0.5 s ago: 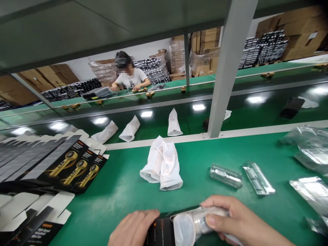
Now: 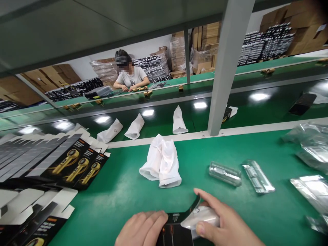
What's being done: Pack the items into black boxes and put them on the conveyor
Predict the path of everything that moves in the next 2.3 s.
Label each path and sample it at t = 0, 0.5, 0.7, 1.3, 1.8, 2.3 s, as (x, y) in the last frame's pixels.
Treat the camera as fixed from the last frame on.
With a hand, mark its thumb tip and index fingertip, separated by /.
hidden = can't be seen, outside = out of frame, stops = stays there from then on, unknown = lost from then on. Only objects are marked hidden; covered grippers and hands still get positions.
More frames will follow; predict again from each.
black product box: hidden hidden (154, 128) (161, 119) stops
white-sleeved item with clear plastic pack: (200, 220) (193, 187) (173, 124) (178, 122) (183, 121) (183, 121)
item in white sleeve: (179, 121) (179, 121) (179, 121) (176, 117) (148, 184) (166, 207)
clear plastic accessory pack: (258, 176) (258, 176) (258, 176) (258, 176) (251, 169) hidden
right hand: (198, 223)/(195, 192) (194, 180)/(186, 156) (193, 115)/(191, 109) (187, 138)/(181, 137) (236, 181)/(235, 186) (225, 171)/(230, 176)

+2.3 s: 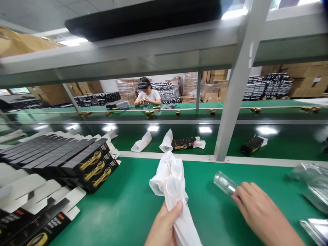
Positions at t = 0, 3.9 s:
item in white sleeve: (180, 213) (180, 165)
left hand: (181, 201)/(182, 198) (156, 186)/(155, 170)
right hand: (232, 198)/(237, 204) (188, 171)/(182, 162)

